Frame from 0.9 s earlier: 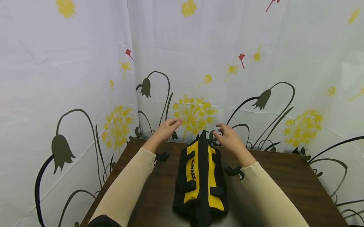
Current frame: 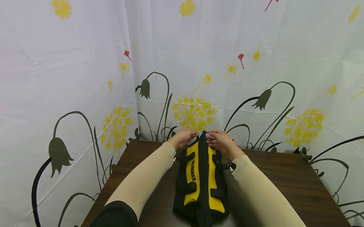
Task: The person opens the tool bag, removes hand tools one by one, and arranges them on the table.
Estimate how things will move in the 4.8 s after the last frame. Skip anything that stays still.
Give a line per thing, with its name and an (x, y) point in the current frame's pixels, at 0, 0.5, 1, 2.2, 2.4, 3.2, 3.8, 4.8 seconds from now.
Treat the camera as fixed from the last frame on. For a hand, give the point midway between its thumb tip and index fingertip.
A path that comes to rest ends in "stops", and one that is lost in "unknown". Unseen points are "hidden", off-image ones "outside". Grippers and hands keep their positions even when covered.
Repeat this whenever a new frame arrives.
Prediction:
left hand: (189, 132) (196, 132) stops
right hand: (202, 132) (200, 132) (199, 132) (199, 137) (198, 138) (198, 146) (199, 157) (202, 191)

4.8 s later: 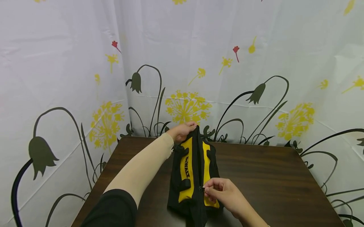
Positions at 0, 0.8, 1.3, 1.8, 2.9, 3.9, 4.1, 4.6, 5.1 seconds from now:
left hand: (189, 128) (190, 127) (189, 127) (189, 125) (192, 156) (174, 154) (168, 152) (161, 150) (170, 149)
right hand: (197, 188) (197, 209) (198, 217) (197, 218) (200, 155) (211, 161) (220, 161) (227, 159) (221, 157)

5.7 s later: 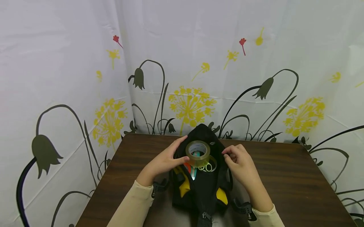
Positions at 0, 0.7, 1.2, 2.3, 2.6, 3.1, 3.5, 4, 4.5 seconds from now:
right hand: (217, 154) (202, 136) (187, 132) (188, 142) (188, 145) (190, 147) (191, 149) (189, 150) (190, 146)

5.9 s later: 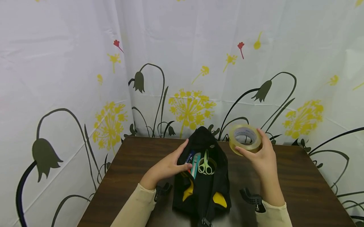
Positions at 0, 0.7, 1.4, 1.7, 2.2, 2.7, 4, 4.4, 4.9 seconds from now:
roll of clear packing tape: (245, 140) (248, 147) (243, 152) (242, 152) stops
right hand: (239, 137) (242, 145) (240, 150) (239, 152) (238, 150) (244, 147) (208, 145) (200, 137) (185, 127)

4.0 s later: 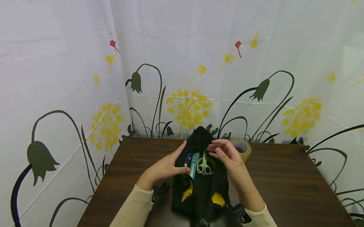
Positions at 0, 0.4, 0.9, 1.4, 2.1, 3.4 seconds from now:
right hand: (207, 146) (198, 137) (183, 128) (183, 131) (183, 143) (182, 152)

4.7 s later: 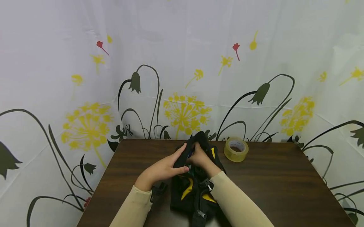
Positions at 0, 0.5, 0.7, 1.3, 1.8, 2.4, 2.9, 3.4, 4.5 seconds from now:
black and yellow tool bag: (197, 177) (201, 176) (202, 176) (203, 175) (204, 175) (204, 174) (204, 172) (204, 172) (206, 175)
blue and white glue stick: hidden (194, 154) (197, 152) (205, 151) (244, 141) (263, 140) (259, 157) (257, 153) (252, 154)
right hand: (180, 152) (187, 147) (190, 146) (200, 147) (238, 137) (254, 138) (252, 151) (250, 154) (244, 153)

